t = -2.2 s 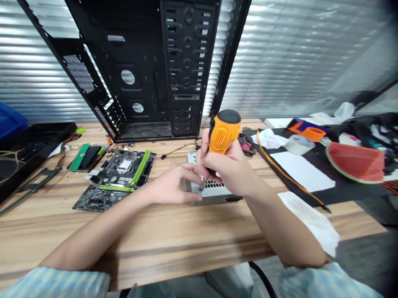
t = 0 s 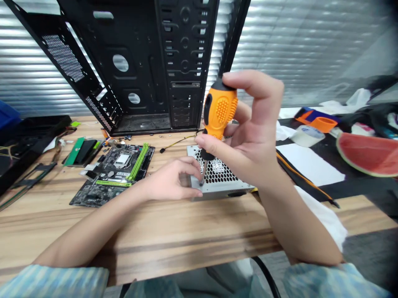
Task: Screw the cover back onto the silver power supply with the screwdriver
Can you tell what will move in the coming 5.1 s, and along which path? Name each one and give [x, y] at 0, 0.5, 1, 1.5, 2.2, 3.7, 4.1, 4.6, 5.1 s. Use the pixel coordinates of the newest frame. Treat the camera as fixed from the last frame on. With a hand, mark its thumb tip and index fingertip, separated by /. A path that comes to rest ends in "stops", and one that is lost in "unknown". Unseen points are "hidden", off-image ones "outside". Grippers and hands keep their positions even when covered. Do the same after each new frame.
orange and black screwdriver: [217, 121] [225, 121] [227, 120] [230, 119] [234, 115] hidden hidden outside outside
small metal screw: [201, 185] [202, 185] [202, 184] [202, 184] [202, 182] [197, 165] [197, 159] [234, 134] [238, 124]
left hand: [204, 197]/[205, 186] [205, 196]/[204, 185] [204, 190]/[203, 187] [201, 186]/[204, 186] [202, 184]/[199, 185] [202, 167]/[212, 145] [196, 161]/[204, 137] [236, 132]/[249, 105] [240, 125]/[249, 105]
right hand: [199, 140]/[219, 88] [205, 141]/[231, 82] [206, 140]/[236, 80] [209, 138]/[237, 78] [212, 133]/[244, 73] unknown

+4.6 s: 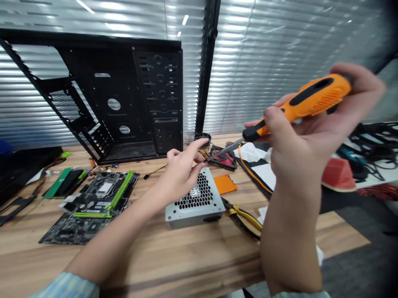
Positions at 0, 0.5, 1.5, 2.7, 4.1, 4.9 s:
orange and black screwdriver: [292, 109] [293, 105] hidden [283, 104] [235, 129] [234, 129]
small metal screw: [206, 161] [211, 151] [205, 149] [209, 137] hidden hidden
left hand: [200, 163]/[207, 142] [205, 156]/[210, 140] [200, 150]/[200, 129] [202, 144]/[209, 114] [195, 172]/[194, 164] [194, 173]/[195, 164]
right hand: [265, 122]/[332, 76] [274, 114]/[328, 79] unknown

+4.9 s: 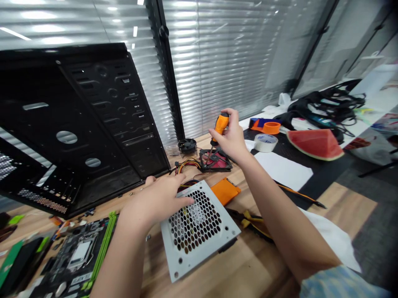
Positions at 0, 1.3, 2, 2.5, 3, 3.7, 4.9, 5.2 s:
orange and black screwdriver: [218, 131] [215, 133] [216, 136] [213, 134] [213, 134] [212, 134] [208, 137] [206, 138]
right hand: [210, 131]/[220, 114] [215, 123]/[214, 114] [218, 121]/[214, 102] [213, 122]/[209, 106] [208, 127]/[210, 113] [208, 126]/[211, 107] [207, 127]/[204, 116] [205, 130]/[204, 118]

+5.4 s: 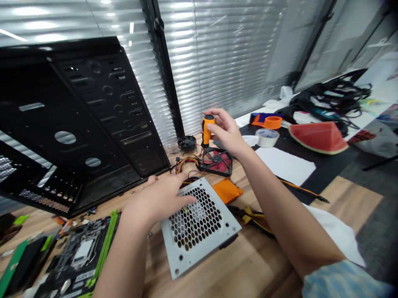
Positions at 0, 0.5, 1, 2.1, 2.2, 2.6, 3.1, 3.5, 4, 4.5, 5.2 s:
orange and black screwdriver: [206, 135] [209, 141] [208, 143] [205, 150] [206, 150] [204, 151] [205, 150] [202, 152] [204, 146] stops
red fan with black frame: [217, 161] [220, 163] [220, 164] [222, 167] [222, 167] [222, 167] [224, 168] [225, 169] [225, 166] [226, 167] [228, 169]
right hand: [204, 126]/[204, 115] [210, 135]/[204, 123] [208, 137]/[199, 129] [204, 155]/[195, 142] [203, 154]/[194, 140] [201, 157]/[193, 143] [197, 157]/[198, 142] [194, 161]/[201, 145] [199, 147]/[190, 136] [197, 150]/[193, 138] [196, 151]/[186, 141]

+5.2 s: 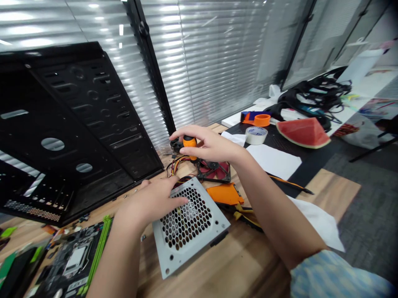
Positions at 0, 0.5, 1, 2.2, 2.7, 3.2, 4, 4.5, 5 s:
left hand: [188, 198]/[185, 180] [189, 197]/[184, 184] [188, 197]/[184, 184] [188, 197]/[184, 185] [189, 197]/[184, 187] [189, 198]/[183, 189] unknown
right hand: [183, 153]/[173, 144] [186, 149]/[175, 144] [183, 155]/[185, 145] [188, 141]/[182, 145] [189, 145]/[181, 143] [178, 148]/[190, 139] [184, 141]/[171, 142] [183, 139]/[177, 139] [181, 137]/[189, 135]

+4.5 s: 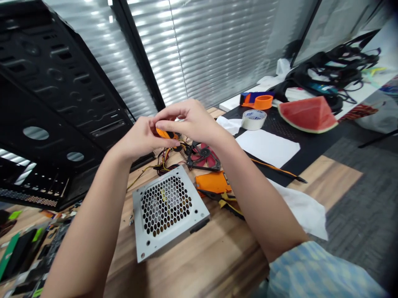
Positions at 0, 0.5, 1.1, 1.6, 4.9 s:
orange and black screwdriver: [165, 132] [172, 128] [170, 127] [172, 128] [186, 124]
left hand: [181, 146]/[177, 132] [184, 147]/[174, 141] [182, 141]/[175, 127] [181, 145]/[177, 129] [203, 138]/[198, 129]
right hand: [155, 126]/[152, 126] [157, 123]/[166, 120] [163, 123]/[155, 124] [165, 126]/[164, 119] [175, 115]/[173, 114]

